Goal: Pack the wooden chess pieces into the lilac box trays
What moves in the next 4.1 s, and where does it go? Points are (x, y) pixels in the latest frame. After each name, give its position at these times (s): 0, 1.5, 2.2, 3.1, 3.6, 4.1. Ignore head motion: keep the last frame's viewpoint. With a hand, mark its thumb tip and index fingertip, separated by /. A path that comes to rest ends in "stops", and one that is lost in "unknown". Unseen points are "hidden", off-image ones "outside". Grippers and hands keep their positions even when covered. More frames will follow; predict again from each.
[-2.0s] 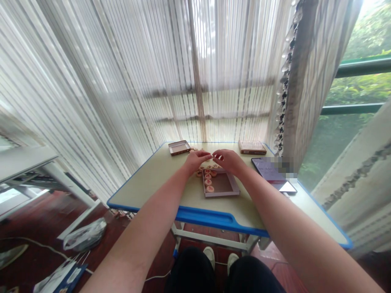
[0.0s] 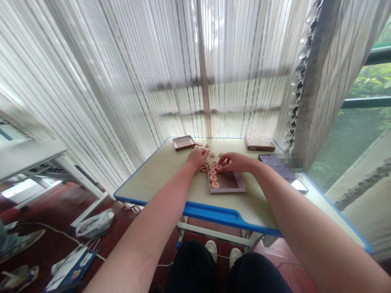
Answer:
round wooden chess piece: hidden hidden hidden (201, 159) (205, 154) (215, 154)
left hand: (210, 150)/(207, 156) (210, 151)/(207, 156) (202, 154)/(203, 153) (204, 163)/(204, 160) (208, 157)/(207, 153) (215, 159)/(215, 152)
right hand: (220, 170)/(219, 165) (223, 169)/(220, 165) (232, 159)/(226, 157) (228, 158)/(227, 158) (224, 156)/(221, 154) (221, 152)/(220, 152)

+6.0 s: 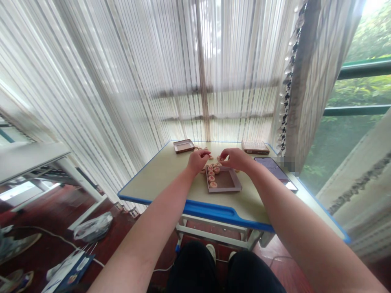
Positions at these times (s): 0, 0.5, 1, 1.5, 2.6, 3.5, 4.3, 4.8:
round wooden chess piece: (219, 160) (223, 177) (220, 176) stops
left hand: (209, 154)/(211, 153) (203, 158)/(205, 152) (203, 157)/(205, 152) stops
right hand: (220, 161)/(221, 158) (225, 181)/(223, 175) (222, 178)/(222, 176) (224, 178)/(224, 176) (220, 177)/(222, 175) (235, 160)/(235, 157) (231, 160)/(227, 161) (232, 162)/(226, 163)

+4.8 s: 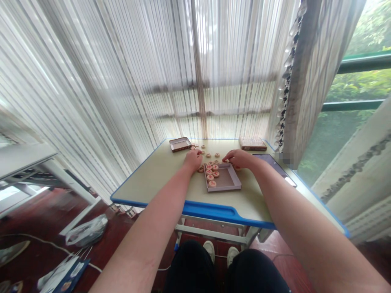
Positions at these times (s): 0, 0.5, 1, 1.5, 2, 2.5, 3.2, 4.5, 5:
round wooden chess piece: (227, 160) (229, 157) (230, 151) (227, 168) (226, 170) (223, 172) (222, 175) (217, 173) (217, 173)
left hand: (200, 156)/(203, 153) (186, 151)/(186, 147) (190, 152)/(190, 149) (193, 151)/(192, 152) (193, 152)/(192, 153) (195, 154)/(192, 153) (196, 154)/(192, 153) (197, 155)/(193, 154) (201, 156)/(196, 154)
right hand: (231, 160)/(224, 161) (227, 157)/(227, 154) (227, 154)/(225, 151) (227, 170)/(223, 166) (227, 173)/(224, 169) (225, 174)/(227, 172) (225, 179)/(226, 175) (220, 167)/(218, 164) (238, 161)/(234, 158)

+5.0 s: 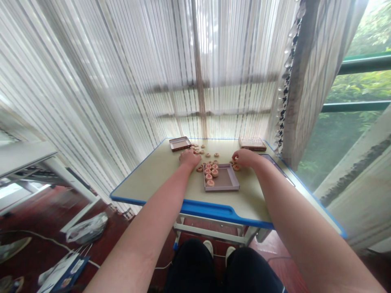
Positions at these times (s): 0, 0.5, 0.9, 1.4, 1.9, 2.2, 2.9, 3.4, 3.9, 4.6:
round wooden chess piece: hidden hidden hidden hidden (235, 165) (236, 163) (224, 170) (226, 177) (221, 179) (218, 181)
right hand: (236, 162)/(233, 159) (233, 161)/(232, 160) (236, 160)/(236, 160) (234, 161)/(232, 160) (234, 162)/(236, 161) (233, 161)/(237, 158) (224, 174)/(227, 169) (226, 181)/(225, 179) (223, 178)/(224, 177) (221, 182)/(218, 183)

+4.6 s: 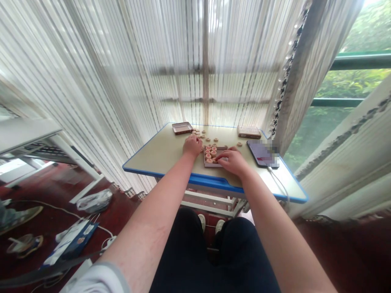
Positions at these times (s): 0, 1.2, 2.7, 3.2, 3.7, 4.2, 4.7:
right hand: (219, 160)/(216, 161) (220, 160)/(216, 160) (236, 153)/(232, 151) (224, 150)/(225, 149) (214, 158)/(215, 158) (213, 158)/(214, 157) (215, 157)/(215, 154)

